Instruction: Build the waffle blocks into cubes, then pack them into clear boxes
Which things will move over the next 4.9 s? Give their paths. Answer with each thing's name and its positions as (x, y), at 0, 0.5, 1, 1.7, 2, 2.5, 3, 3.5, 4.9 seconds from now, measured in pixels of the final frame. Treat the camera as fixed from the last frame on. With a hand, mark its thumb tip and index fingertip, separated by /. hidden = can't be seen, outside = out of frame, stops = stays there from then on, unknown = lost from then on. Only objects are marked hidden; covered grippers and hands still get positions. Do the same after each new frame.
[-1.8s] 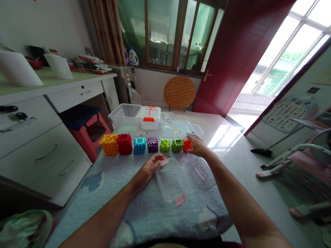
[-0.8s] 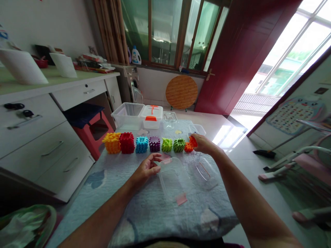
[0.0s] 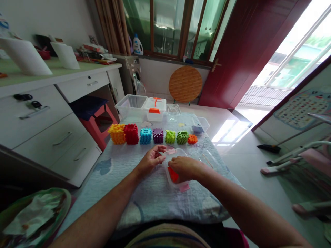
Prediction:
clear lid with handle: (208, 160) (208, 160) (208, 160) (208, 160) (208, 160) (208, 160) (208, 160) (208, 160) (203, 148)
orange waffle block stack: (174, 174) (175, 176) (178, 174) (178, 174) (178, 174) (178, 174) (178, 174) (178, 174) (185, 171)
orange waffle block stack: (192, 140) (192, 140) (192, 140) (191, 140) (195, 140) (175, 159) (173, 164) stops
left hand: (166, 157)/(166, 149) (166, 157)/(166, 149) (167, 155)/(167, 150) (167, 157)/(167, 150) (168, 157)/(168, 151) (168, 158)/(168, 151) (168, 159)/(168, 152) (168, 159)/(168, 152) (177, 172)/(169, 162)

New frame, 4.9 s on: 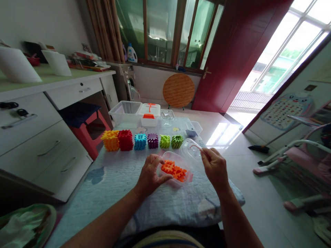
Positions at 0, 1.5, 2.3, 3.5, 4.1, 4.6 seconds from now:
clear box with pink latches: (175, 171) (174, 176) (175, 177) (189, 166) (199, 143) (198, 140)
clear lid with handle: (193, 150) (175, 167) (176, 169) (191, 159) (200, 138) (199, 136)
orange waffle block stack: (179, 174) (180, 175) (180, 175) (193, 167) (201, 146) (200, 143)
orange waffle block stack: (169, 167) (169, 171) (170, 171) (184, 160) (197, 139) (196, 137)
left hand: (172, 176)/(164, 166) (163, 163)/(162, 159) (161, 167)/(162, 153) (157, 158)/(158, 153) (158, 159)/(158, 154) (159, 161)/(158, 155)
right hand: (203, 153)/(199, 153) (189, 177)/(197, 162) (187, 180)/(190, 157) (196, 157)/(198, 161) (207, 139)/(206, 143) (196, 131)/(205, 127)

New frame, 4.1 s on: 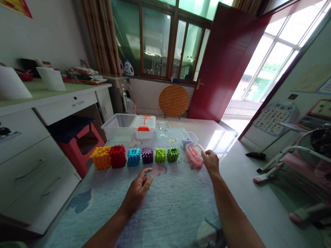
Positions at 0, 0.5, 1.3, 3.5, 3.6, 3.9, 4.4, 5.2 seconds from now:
clear box with pink latches: (194, 158) (194, 157) (190, 152) stops
clear lid with handle: (195, 153) (194, 152) (191, 147) stops
orange waffle block stack: (197, 161) (196, 159) (190, 156) stops
orange waffle block stack: (192, 154) (191, 153) (186, 150) stops
clear clamshell box: (163, 128) (163, 128) (163, 128) hidden hidden (177, 118) (160, 182) (146, 192)
left hand: (152, 177)/(152, 171) (153, 179)/(153, 171) (153, 180)/(153, 174) (149, 175)/(150, 174) (149, 175)/(150, 174) (150, 176)/(150, 175) (127, 165)/(140, 159) (133, 166)/(146, 164)
right hand: (203, 151)/(203, 155) (192, 143)/(200, 138) (180, 138)/(190, 131) unknown

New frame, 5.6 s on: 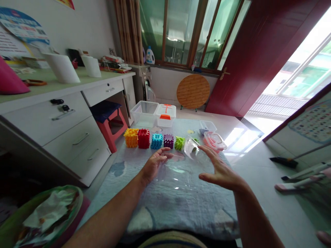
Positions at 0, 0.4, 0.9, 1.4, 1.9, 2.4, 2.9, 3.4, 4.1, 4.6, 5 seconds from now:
green waffle block stack: (194, 143) (194, 143) (194, 143) (191, 142) (191, 142) (193, 142) (181, 171) (182, 173) (186, 172) stops
left hand: (166, 158)/(169, 150) (164, 158)/(166, 150) (162, 153)/(163, 148) (165, 150)/(167, 148) (163, 150)/(165, 148) (165, 152)/(167, 150) stops
right hand: (199, 177)/(198, 148) (216, 188)/(217, 167) (206, 162)/(205, 147) (194, 151)/(190, 139) (193, 149)/(191, 142) (194, 149)/(189, 139) (186, 177)/(181, 169) (184, 181)/(179, 169) (190, 155)/(187, 150) (192, 153)/(189, 146) (190, 154)/(185, 143)

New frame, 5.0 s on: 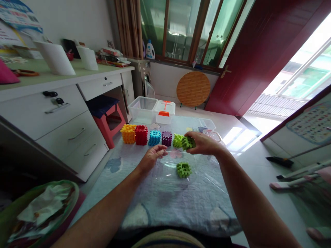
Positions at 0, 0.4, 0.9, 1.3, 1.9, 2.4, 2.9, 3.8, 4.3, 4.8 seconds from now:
green waffle block stack: (188, 143) (164, 169) (165, 170) (166, 170) (164, 171) (167, 169) (167, 169) (167, 169) (170, 167) (168, 166)
left hand: (165, 150)/(166, 149) (165, 150)/(166, 149) (165, 150)/(166, 149) (165, 150)/(166, 149) (165, 151)/(166, 149) (165, 150)/(166, 149) (165, 151)/(166, 149) (164, 154)/(163, 149) (158, 144)/(161, 147) (164, 152)/(163, 148)
right hand: (188, 152)/(184, 140) (166, 177)/(163, 164) (170, 175)/(168, 166) (172, 175)/(170, 167) (170, 175)/(165, 166) (175, 173)/(170, 163) (213, 172)/(213, 160) (215, 181)/(220, 159) (180, 190)/(183, 157) (173, 190)/(175, 157)

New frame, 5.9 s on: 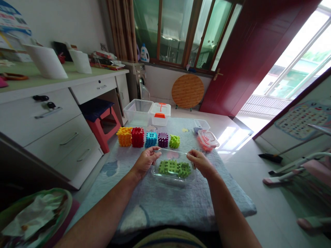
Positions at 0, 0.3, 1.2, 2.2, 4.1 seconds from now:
clear clamshell box: (172, 167) (173, 167) (174, 174) (187, 119) (184, 125)
green waffle block stack: (184, 170) (184, 170) (185, 180) (187, 126) (185, 129)
green waffle block stack: (168, 167) (168, 167) (169, 171) (185, 119) (182, 125)
right hand: (186, 155)/(188, 158) (186, 155)/(190, 158) (192, 170)/(195, 169) (194, 125)/(196, 126) (190, 125)/(189, 126)

